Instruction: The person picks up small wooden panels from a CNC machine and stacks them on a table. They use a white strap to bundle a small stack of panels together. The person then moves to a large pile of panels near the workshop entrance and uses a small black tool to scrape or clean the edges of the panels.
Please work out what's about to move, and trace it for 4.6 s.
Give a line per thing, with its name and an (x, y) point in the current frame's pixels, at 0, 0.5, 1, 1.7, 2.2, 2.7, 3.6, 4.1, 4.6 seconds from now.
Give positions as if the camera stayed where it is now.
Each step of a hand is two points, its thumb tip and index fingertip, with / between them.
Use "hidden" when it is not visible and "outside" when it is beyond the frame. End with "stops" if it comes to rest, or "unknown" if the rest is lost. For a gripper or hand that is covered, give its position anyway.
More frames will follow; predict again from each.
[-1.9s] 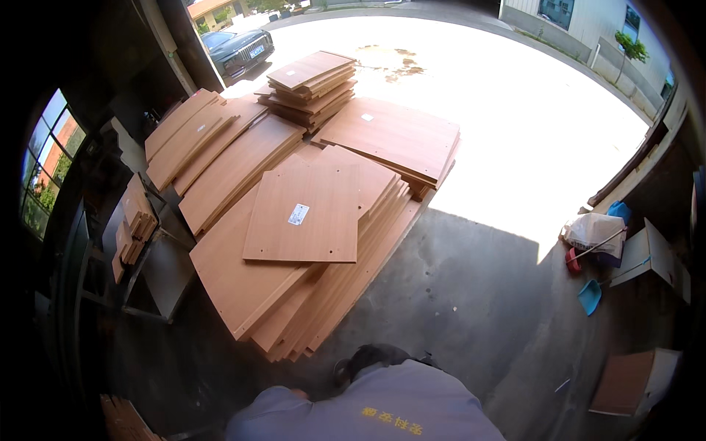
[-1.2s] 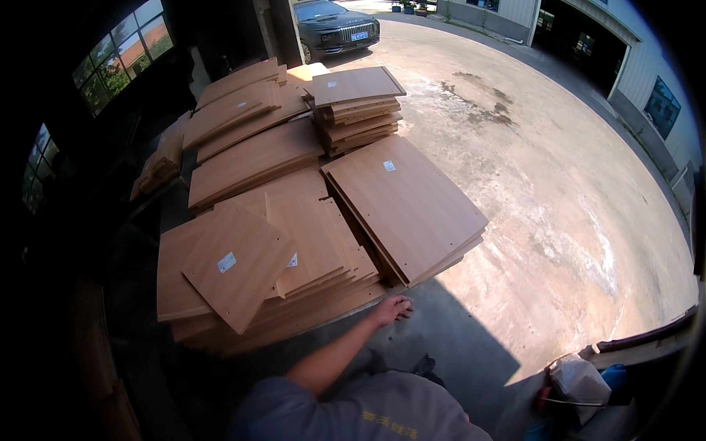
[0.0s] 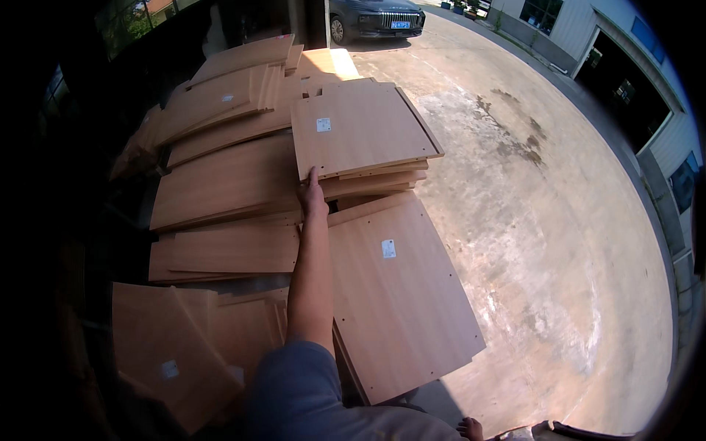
small wooden panel with a raised edge strip: (362, 130) (388, 268) (412, 325) stops
small stack of labelled wooden panels: (373, 171) (373, 171) (373, 171) (373, 171) (358, 123) (371, 160) (374, 162) (353, 134) (366, 131)
left hand: (317, 167)/(313, 169) (317, 341)/(315, 328) (351, 378)/(351, 370) (381, 302)/(383, 307) (365, 155)/(355, 165) (386, 214)/(367, 226) (391, 218)/(373, 226) (387, 214)/(361, 229) (397, 203)/(377, 215)
right hand: (467, 420)/(461, 421) (472, 405)/(467, 408) (493, 389)/(487, 392) (500, 381)/(498, 382) (548, 335)/(544, 338) (498, 188)/(491, 193) (403, 124)/(399, 120) (391, 100)/(367, 98) (379, 92)/(351, 85)

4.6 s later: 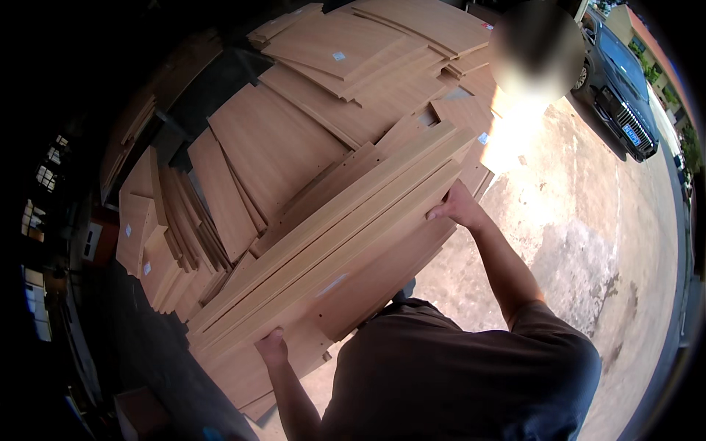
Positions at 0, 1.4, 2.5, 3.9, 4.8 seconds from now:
small stack of labelled wooden panels: (331, 251) (340, 251) (285, 334) (219, 368) (243, 359)
left hand: (276, 326)/(262, 311) (305, 301)/(314, 290) (271, 345)/(284, 327) (215, 382)/(210, 378) (215, 380)/(206, 377)
right hand: (426, 218)/(424, 168) (431, 188)/(426, 176) (450, 246)/(446, 235) (277, 352)/(285, 328) (291, 255)/(284, 237)

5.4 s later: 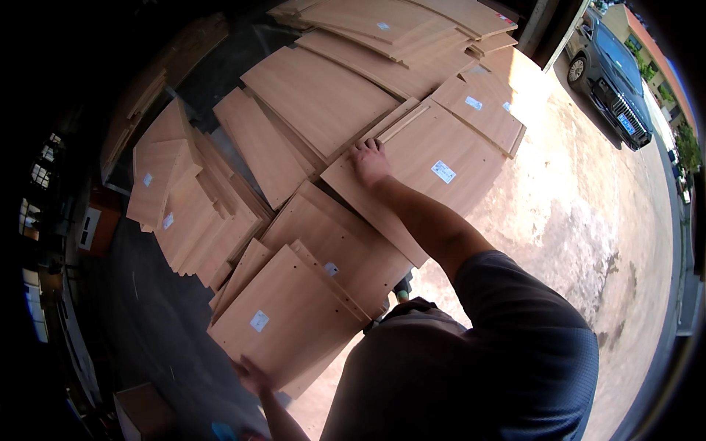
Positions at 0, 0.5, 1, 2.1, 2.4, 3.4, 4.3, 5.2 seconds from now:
small stack of labelled wooden panels: (285, 318) (283, 320) (274, 329) (282, 324) stops
left hand: (242, 360)/(231, 363) (244, 358)/(231, 357) (255, 351)/(238, 349) (257, 422)/(249, 417) (227, 407)/(226, 403) (132, 319)/(135, 318) (100, 241)/(102, 241) (93, 195)/(93, 197)
right hand: (354, 158)/(352, 151) (358, 154)/(356, 143) (312, 261)/(300, 236) (190, 347)/(181, 330) (161, 361)/(164, 361) (123, 256)/(123, 256) (126, 228)/(127, 229) (104, 258)/(108, 259)

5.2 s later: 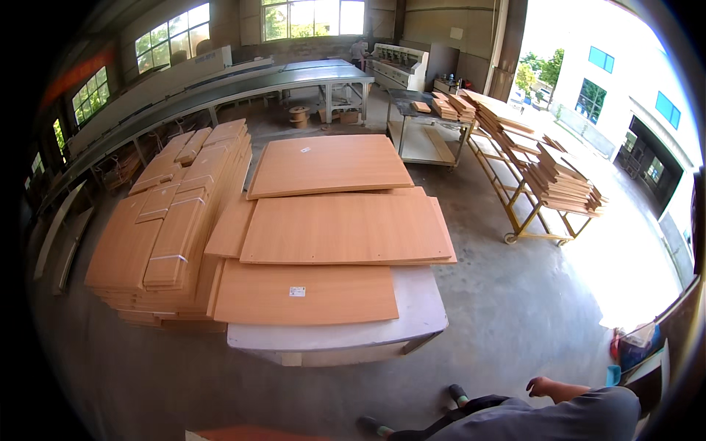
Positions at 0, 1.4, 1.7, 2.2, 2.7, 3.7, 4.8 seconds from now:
small black scraper tool: hidden hidden hidden hidden hidden (605, 197) (565, 152)
left hand: outside (559, 285)/(556, 285) (602, 263)/(600, 264) (598, 247)/(593, 243) (605, 205)/(602, 199) (574, 167)/(571, 162) (576, 173)/(572, 167)
right hand: (528, 396)/(526, 390) (566, 392)/(565, 392) (574, 364)/(573, 366) (617, 311)/(615, 313) (632, 270)/(631, 274) (603, 194)/(601, 196) (567, 153)/(564, 152)

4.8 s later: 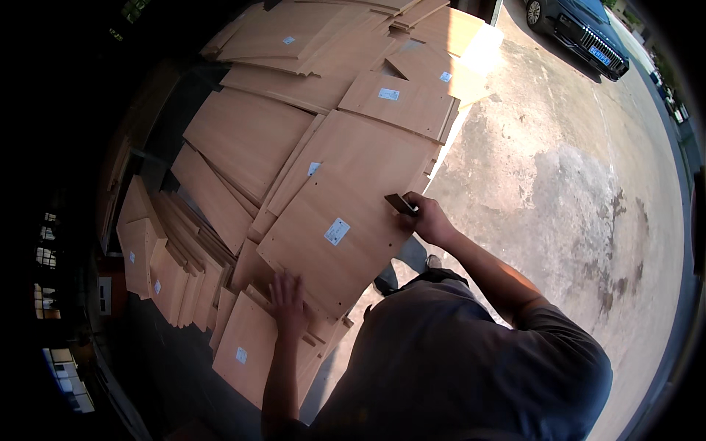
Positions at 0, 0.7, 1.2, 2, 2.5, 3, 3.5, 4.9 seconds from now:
small wooden panel with a label and drilled holes: (336, 237) (342, 204) (356, 182) (359, 182) (361, 178) (360, 181) (363, 182) (355, 189)
small black scraper tool: (402, 205) (437, 176) (408, 176) (406, 183) (400, 178) (401, 184) (402, 190) (487, 191)
left hand: (300, 301)/(298, 277) (322, 200)/(326, 176) (342, 183)/(334, 163) (339, 188)/(330, 169) (338, 193)/(329, 173) (340, 191)/(329, 172) (340, 195)/(330, 176) (309, 231)/(325, 211)
right hand: (401, 219)/(402, 203) (433, 193)/(431, 161) (404, 191)/(407, 142) (414, 202)/(405, 147) (411, 203)/(403, 145) (413, 205)/(403, 148) (413, 211)/(402, 156) (485, 166)/(479, 151)

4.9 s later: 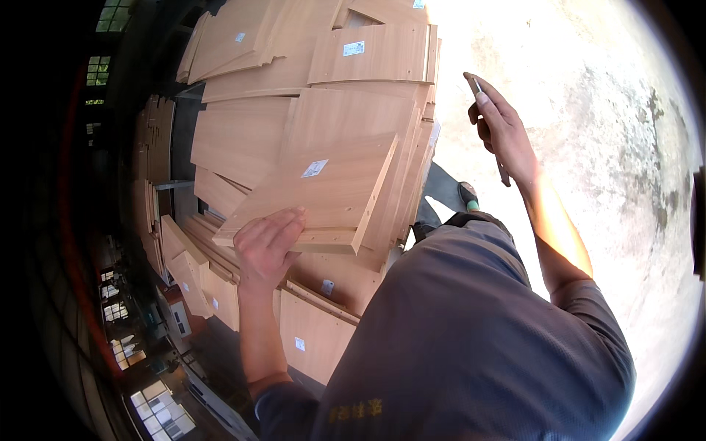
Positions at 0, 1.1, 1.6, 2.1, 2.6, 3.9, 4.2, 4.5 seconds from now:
small wooden panel with a label and drilled holes: (314, 193) (340, 194) (348, 202) (343, 180) (343, 187) (343, 187) (342, 189) (337, 193)
small black scraper tool: (491, 132) (406, 98) (299, 78) (409, 143) (307, 110) (405, 117) (407, 122) (391, 195)
left hand: (298, 239)/(300, 220) (323, 237)/(288, 250) (322, 237)/(293, 251) (322, 219)/(293, 236) (342, 233)/(313, 242) (369, 261)/(377, 260) (373, 263)/(378, 260) (372, 261)/(375, 254)
right hand: (477, 103)/(467, 83) (409, 106)/(407, 100) (309, 85)/(307, 76) (415, 149)/(399, 127) (316, 111)/(299, 112) (417, 116)/(391, 121) (417, 123)/(394, 131) (400, 194)/(374, 201)

